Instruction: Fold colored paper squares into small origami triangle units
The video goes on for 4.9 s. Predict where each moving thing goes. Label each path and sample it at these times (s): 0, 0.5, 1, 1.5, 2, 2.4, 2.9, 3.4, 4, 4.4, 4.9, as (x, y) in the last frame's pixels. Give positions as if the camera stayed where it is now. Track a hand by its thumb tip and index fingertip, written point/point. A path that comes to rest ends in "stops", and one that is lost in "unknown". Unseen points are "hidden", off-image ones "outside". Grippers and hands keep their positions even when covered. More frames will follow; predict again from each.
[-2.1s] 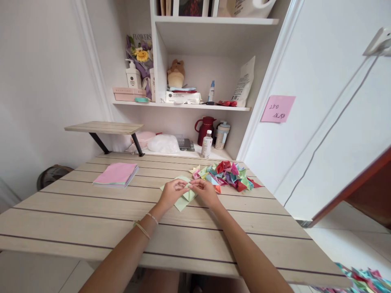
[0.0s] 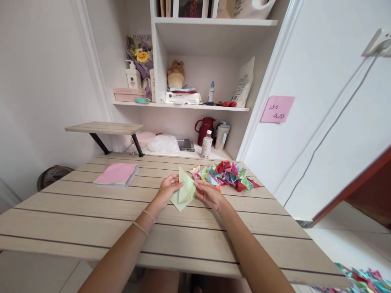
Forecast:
left hand: (184, 185)/(181, 177) (187, 187)/(183, 179) (183, 182)/(186, 182) (186, 185)/(188, 185) (184, 183)/(185, 178) (187, 185)/(187, 183) (185, 183)/(184, 183) (186, 187)/(186, 179) (187, 187)/(186, 178) (186, 186)/(184, 184) (185, 184)/(187, 181)
right hand: (197, 184)/(195, 182) (193, 187)/(192, 179) (190, 197)/(186, 191) (191, 187)/(191, 182) (193, 186)/(191, 180) (195, 184)/(193, 180) (195, 182)/(193, 182) (191, 189)/(190, 181) (192, 186)/(190, 180) (191, 187)/(189, 185) (192, 186)/(189, 185)

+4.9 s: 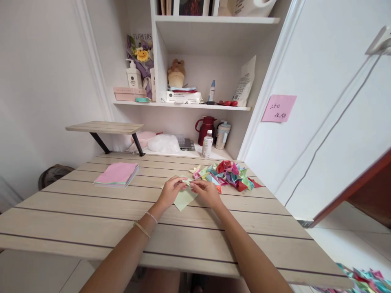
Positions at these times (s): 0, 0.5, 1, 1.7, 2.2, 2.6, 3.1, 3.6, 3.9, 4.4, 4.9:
light green origami paper: (188, 184) (189, 186) (190, 185) (188, 189) (189, 189) (187, 191) (187, 194) (185, 191) (190, 185) (184, 181) (186, 178)
left hand: (186, 184)/(188, 181) (186, 184)/(189, 184) (188, 186)/(188, 186) (190, 192)/(190, 192) (188, 189)/(192, 190) (188, 189)/(191, 189) (189, 191)/(190, 193) (182, 180)/(183, 180) (186, 186)/(187, 182) (186, 185)/(184, 187) (183, 181)/(183, 179)
right hand: (192, 185)/(189, 184) (192, 189)/(188, 183) (196, 186)/(193, 183) (192, 188)/(190, 188) (193, 191)/(191, 186) (194, 191)/(192, 193) (193, 194)/(192, 196) (190, 191)/(188, 192) (195, 185)/(194, 187) (188, 189)/(188, 185) (188, 191)/(187, 186)

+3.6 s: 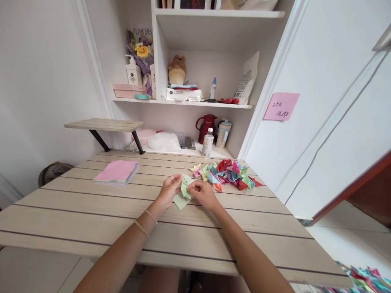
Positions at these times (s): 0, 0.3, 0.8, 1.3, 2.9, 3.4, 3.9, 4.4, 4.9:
light green origami paper: (185, 189) (191, 183) (185, 179) (186, 176) (212, 165) stops
light green origami paper: (180, 196) (180, 196) (180, 196) (180, 196) (190, 179) (183, 186) (193, 180) (192, 180) (190, 182)
left hand: (182, 178)/(183, 178) (187, 184)/(187, 180) (186, 183)/(184, 186) (183, 179)/(183, 177) (186, 183)/(184, 179) (182, 180)/(181, 178) (189, 186)/(191, 181) (185, 183)/(184, 179) (176, 174)/(182, 176)
right hand: (190, 189)/(189, 190) (196, 183)/(195, 185) (188, 188)/(189, 184) (189, 189)/(187, 185) (203, 178)/(199, 172) (193, 196)/(185, 188) (194, 187)/(194, 183) (201, 181)/(200, 170) (197, 185)/(194, 183)

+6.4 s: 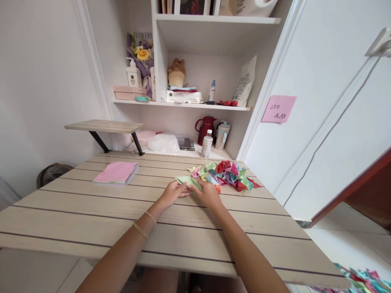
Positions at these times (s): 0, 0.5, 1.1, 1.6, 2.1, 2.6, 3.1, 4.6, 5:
light green origami paper: (189, 182) (189, 185) (186, 187) (189, 190) (188, 186) (188, 185) (185, 183) (190, 190) (193, 187)
right hand: (191, 187)/(192, 178) (193, 186)/(191, 181) (190, 191)/(190, 178) (196, 189)/(190, 180) (197, 188)/(195, 183) (195, 184)/(194, 182) (192, 186)/(189, 186) (196, 187)/(191, 183) (197, 186)/(193, 182)

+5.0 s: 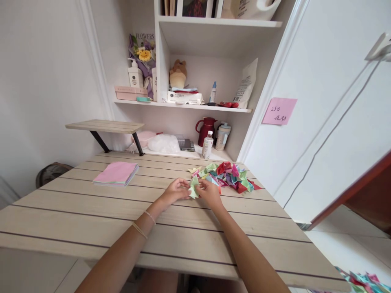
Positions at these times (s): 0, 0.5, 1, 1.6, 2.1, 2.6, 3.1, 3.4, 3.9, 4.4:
light green origami paper: (194, 188) (191, 186) (190, 189) (189, 186) (189, 185) (189, 187) (189, 185) (189, 190) (187, 193) (185, 193)
left hand: (189, 192)/(187, 185) (189, 190)/(185, 186) (189, 189)/(188, 185) (186, 185)/(185, 183) (188, 189)/(187, 186) (189, 189)/(191, 185) (188, 189)/(184, 183) (188, 190)/(189, 187) (189, 192)/(189, 193) (186, 186)/(186, 187)
right hand: (198, 187)/(194, 184) (193, 190)/(190, 185) (194, 189)/(190, 183) (195, 184)/(193, 182) (192, 189)/(189, 187) (193, 189)/(189, 183) (195, 189)/(193, 187) (193, 189)/(192, 187) (192, 192)/(191, 192) (192, 194)/(189, 195)

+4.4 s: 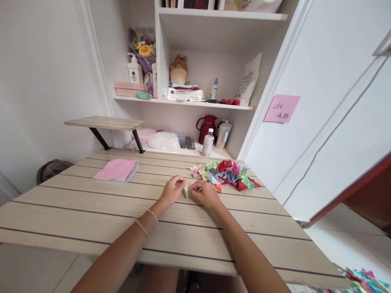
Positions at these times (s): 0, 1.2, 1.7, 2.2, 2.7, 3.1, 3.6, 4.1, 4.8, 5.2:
light green origami paper: (186, 190) (185, 183) (185, 182) (186, 180) (204, 171) (204, 171) (204, 171) hidden hidden hidden
pink paper square: (116, 169) (116, 169) (116, 169) (116, 169) (116, 169) (115, 169) (135, 163) (192, 176) (190, 174) (189, 171)
left hand: (186, 183)/(187, 185) (190, 192)/(186, 186) (189, 185)/(186, 183) (186, 182)/(185, 176) (136, 173)/(126, 167) (127, 177)/(130, 177) (149, 169)/(150, 169) (188, 190)/(181, 170) (183, 184)/(181, 181) (179, 176)/(175, 172)
right hand: (193, 192)/(190, 193) (193, 190)/(190, 184) (190, 188)/(188, 189) (193, 185)/(191, 180) (211, 177)/(210, 173) (208, 177)/(207, 172) (202, 181)/(203, 170) (203, 183)/(198, 177) (199, 184)/(196, 178) (199, 179)/(197, 178)

